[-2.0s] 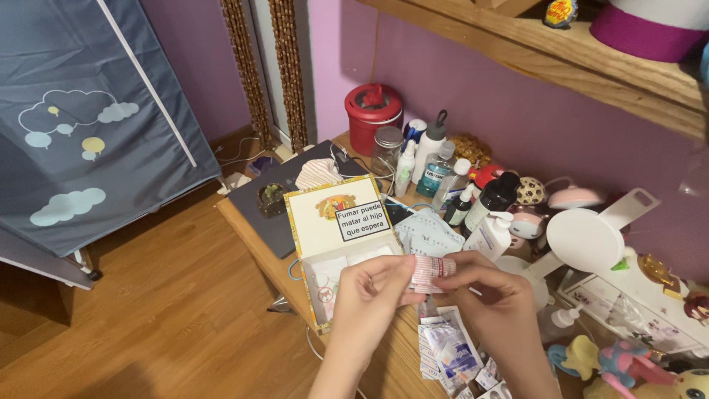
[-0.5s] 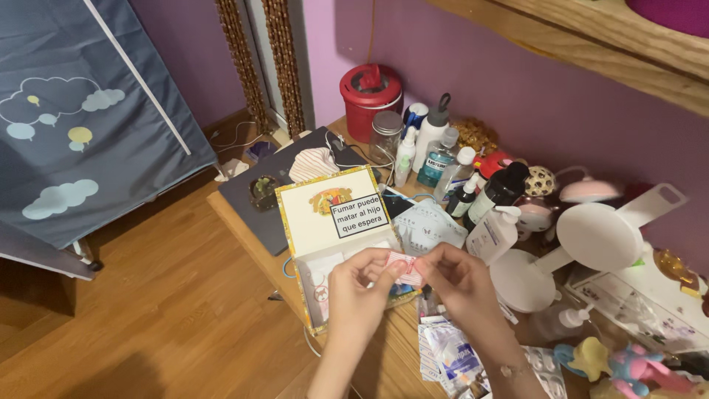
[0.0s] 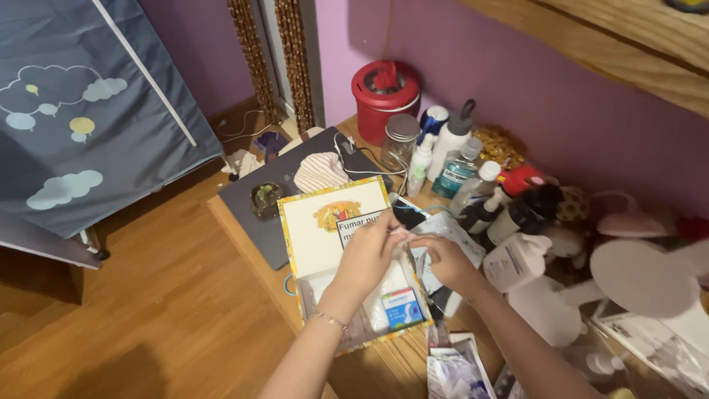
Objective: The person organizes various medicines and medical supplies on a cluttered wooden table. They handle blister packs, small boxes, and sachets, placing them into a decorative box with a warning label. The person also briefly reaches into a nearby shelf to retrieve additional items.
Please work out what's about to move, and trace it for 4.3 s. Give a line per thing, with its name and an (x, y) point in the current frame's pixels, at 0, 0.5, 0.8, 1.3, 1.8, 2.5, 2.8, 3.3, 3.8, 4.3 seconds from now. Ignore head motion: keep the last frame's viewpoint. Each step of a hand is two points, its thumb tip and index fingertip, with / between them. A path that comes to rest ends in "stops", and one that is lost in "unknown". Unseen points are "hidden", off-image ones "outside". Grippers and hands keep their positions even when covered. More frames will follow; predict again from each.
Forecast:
pink striped medicine sachet: (399, 236) (411, 244) (398, 243) (389, 239) (379, 257) (358, 250) (377, 259) (424, 303) (410, 308) (399, 316)
pink striped sachet strip: hidden hidden hidden (430, 260) (431, 253) (431, 242) (474, 242) (456, 283) (454, 300) (461, 315)
white printed paper packet: (452, 244) (458, 241) (463, 247) (459, 260) (462, 254) (452, 309) stops
left hand: (403, 235)/(395, 230) (402, 248)/(402, 230) (394, 242)/(392, 233) (386, 232)/(385, 229) (373, 250)/(373, 251) (357, 243)/(352, 248) (369, 255)/(364, 262) (416, 290)/(429, 284) (436, 316)/(435, 304) (419, 320)/(422, 310)
right hand: (429, 257)/(412, 246) (419, 278)/(404, 241) (429, 256)/(418, 229) (431, 255)/(435, 256) (432, 269)/(417, 253) (433, 249)/(431, 224) (503, 247)/(480, 225) (469, 319)/(469, 269) (457, 333)/(471, 284) (512, 319)/(484, 279)

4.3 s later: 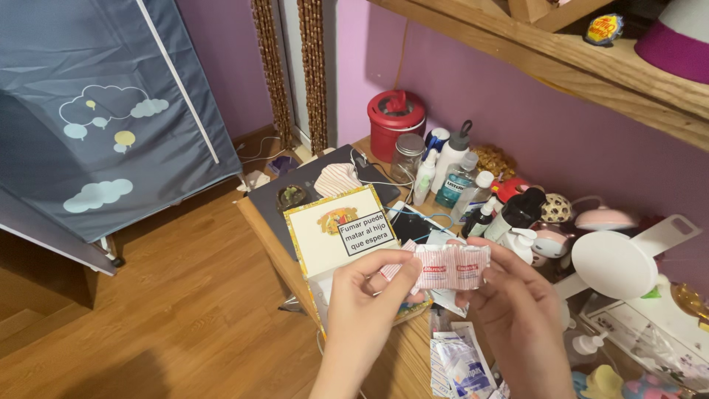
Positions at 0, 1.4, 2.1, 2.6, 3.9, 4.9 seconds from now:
pink striped medicine sachet: (401, 266) (391, 283) (394, 271) (388, 248) (428, 270) (430, 276)
pink striped sachet strip: (451, 267) (428, 277) (430, 285) (422, 281) (456, 285) (442, 282)
left hand: (417, 267)/(419, 264) (418, 281)/(416, 279) (411, 277)/(414, 269) (417, 280)/(407, 243) (419, 278)/(435, 260) (438, 292)/(432, 255)
right hand: (492, 269)/(470, 242) (445, 284)/(449, 280) (465, 276)/(450, 271) (463, 282)/(448, 272) (474, 277)/(468, 264) (450, 287)/(455, 271)

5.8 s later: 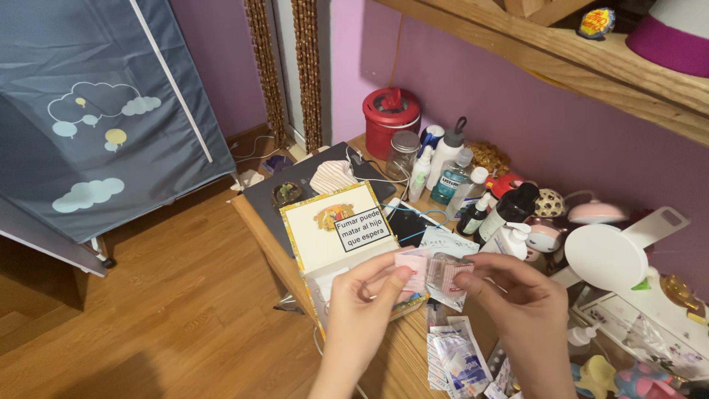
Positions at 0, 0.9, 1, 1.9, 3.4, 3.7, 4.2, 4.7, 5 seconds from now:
pink striped medicine sachet: (411, 269) (424, 278) (425, 278) (423, 270) (422, 273) (427, 269) (392, 265) (365, 296) (373, 310)
pink striped sachet strip: (449, 275) (456, 290) (456, 289) (440, 278) (437, 275) (435, 270) (396, 267) (368, 297) (375, 311)
left hand: (407, 270)/(411, 254) (416, 275)/(424, 261) (417, 275)/(425, 261) (419, 268)/(420, 259) (418, 280)/(418, 264) (420, 278)/(426, 259) (390, 273)/(387, 255) (358, 300)/(361, 290) (367, 315)/(367, 304)
right hand: (464, 280)/(469, 260) (472, 291)/(469, 272) (472, 290)/(468, 272) (453, 274)/(450, 256) (447, 271)/(443, 259) (438, 269)/(436, 258) (421, 274)/(421, 260) (422, 286)/(416, 280) (413, 290)/(409, 289)

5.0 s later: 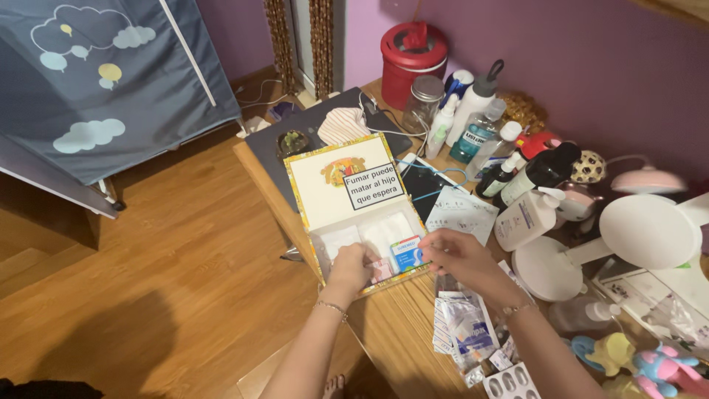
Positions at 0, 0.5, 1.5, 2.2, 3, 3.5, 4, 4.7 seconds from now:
pink striped medicine sachet: (380, 269) (384, 267) (404, 225) (405, 227) hidden hidden (413, 238) (413, 238)
pink striped sachet strip: (382, 270) (386, 268) (407, 228) (406, 230) hidden hidden hidden hidden
left hand: (374, 273)/(375, 262) (375, 269)/(374, 265) (405, 228)/(391, 223) (405, 227)/(387, 231) (433, 219)/(444, 227) (463, 239)/(475, 250) (488, 274)/(494, 273) (466, 296)/(471, 283)
right hand: (424, 252)/(421, 252) (426, 253)/(421, 252) (448, 249)/(445, 250) (449, 245)/(443, 244) (571, 261)/(554, 250) (648, 337)/(629, 321) (682, 368)/(660, 350) (663, 376)/(637, 356)

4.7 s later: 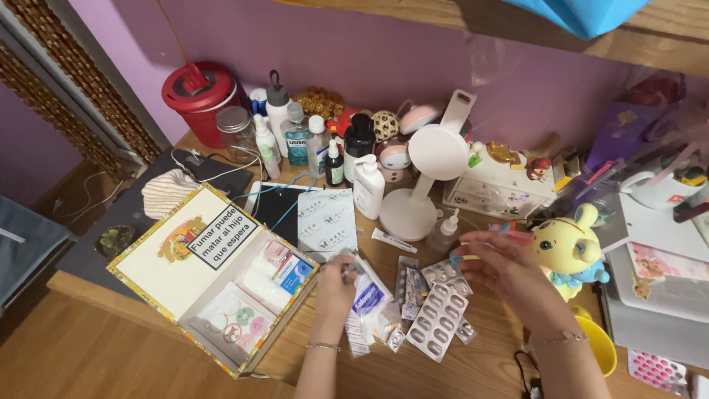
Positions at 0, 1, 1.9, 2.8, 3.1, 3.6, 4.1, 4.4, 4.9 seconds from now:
white Biotin box: (382, 321) (376, 259) (350, 202) (81, 317) (36, 360) (49, 352) (104, 339) (116, 341) (135, 336)
white and blue Salonpas packet: (364, 293) (321, 273) (359, 283) stops
left hand: (353, 272)/(351, 259) (299, 262)/(293, 251) (336, 221)/(345, 211) (57, 374)/(33, 341) outside outside (51, 388)/(20, 353) (55, 387)/(13, 355) (72, 382)/(34, 348)
right hand: (478, 245)/(463, 241) (374, 268)/(382, 251) (356, 236)/(370, 179) (162, 303)/(144, 251) (130, 320)/(109, 290) (158, 268)/(143, 256) (197, 269)/(187, 256) (210, 281)/(195, 263) (218, 288)/(208, 273)

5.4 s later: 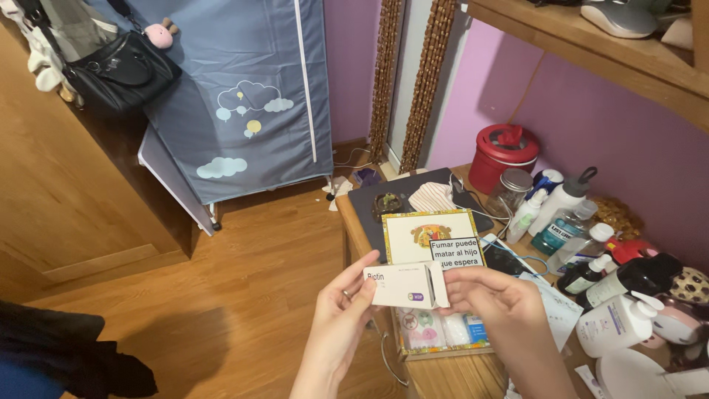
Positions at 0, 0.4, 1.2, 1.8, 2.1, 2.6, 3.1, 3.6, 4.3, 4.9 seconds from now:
white Biotin box: (401, 285) (401, 281) (399, 268) (442, 267) (445, 285) (447, 310) (453, 315) stops
left hand: (372, 279)/(376, 254) (371, 276)/(373, 250) (368, 269)/(363, 244) (423, 297)/(419, 288) (446, 310)/(436, 299) (442, 323)/(425, 277) (451, 325)/(437, 288) (453, 333)/(436, 296) (457, 334)/(432, 297) (453, 328)/(429, 289)
right hand: (464, 289)/(445, 279) (455, 281)/(445, 271) (454, 271)/(444, 269) (469, 262)/(473, 250) (457, 282)/(465, 258) (487, 314)/(482, 295) (501, 333)/(492, 320) (492, 337)/(483, 333) (484, 337)/(480, 336) (533, 328)/(518, 319)

